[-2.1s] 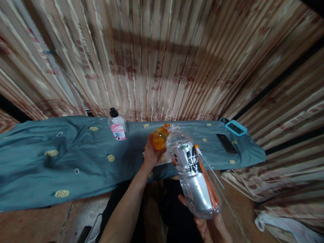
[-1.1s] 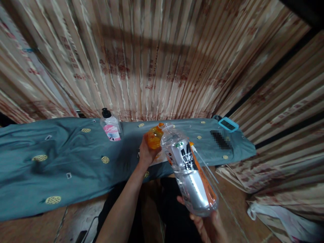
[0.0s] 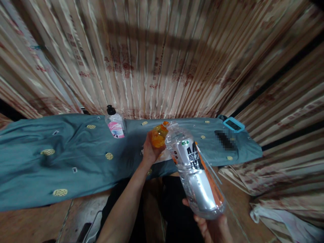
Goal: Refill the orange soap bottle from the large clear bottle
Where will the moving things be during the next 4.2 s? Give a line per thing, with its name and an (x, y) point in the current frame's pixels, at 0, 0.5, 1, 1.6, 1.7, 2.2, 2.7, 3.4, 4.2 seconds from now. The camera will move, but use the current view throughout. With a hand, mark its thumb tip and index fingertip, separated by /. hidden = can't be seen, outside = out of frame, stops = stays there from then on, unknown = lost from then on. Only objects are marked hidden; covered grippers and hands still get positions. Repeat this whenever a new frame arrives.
right hand: (222, 213)/(208, 189) (223, 213)/(208, 191) (224, 213)/(206, 190) (227, 215)/(208, 191) (227, 213)/(208, 190) (227, 211)/(208, 191) (227, 217)/(204, 190) (225, 217)/(203, 191) (224, 219)/(204, 194)

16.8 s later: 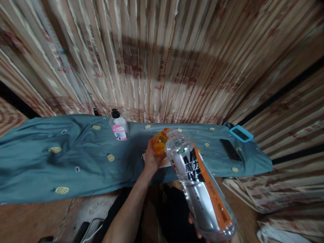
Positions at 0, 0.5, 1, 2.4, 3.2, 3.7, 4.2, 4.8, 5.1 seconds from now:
right hand: outside/(206, 201) (230, 213)/(202, 206) (231, 220)/(205, 204) (226, 209)/(203, 203) unknown

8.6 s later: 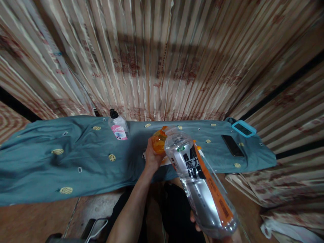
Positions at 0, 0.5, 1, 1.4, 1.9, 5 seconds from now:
right hand: (223, 238)/(202, 206) (229, 232)/(204, 200) (227, 219)/(209, 194) (226, 221)/(209, 194) (226, 225)/(212, 195) unknown

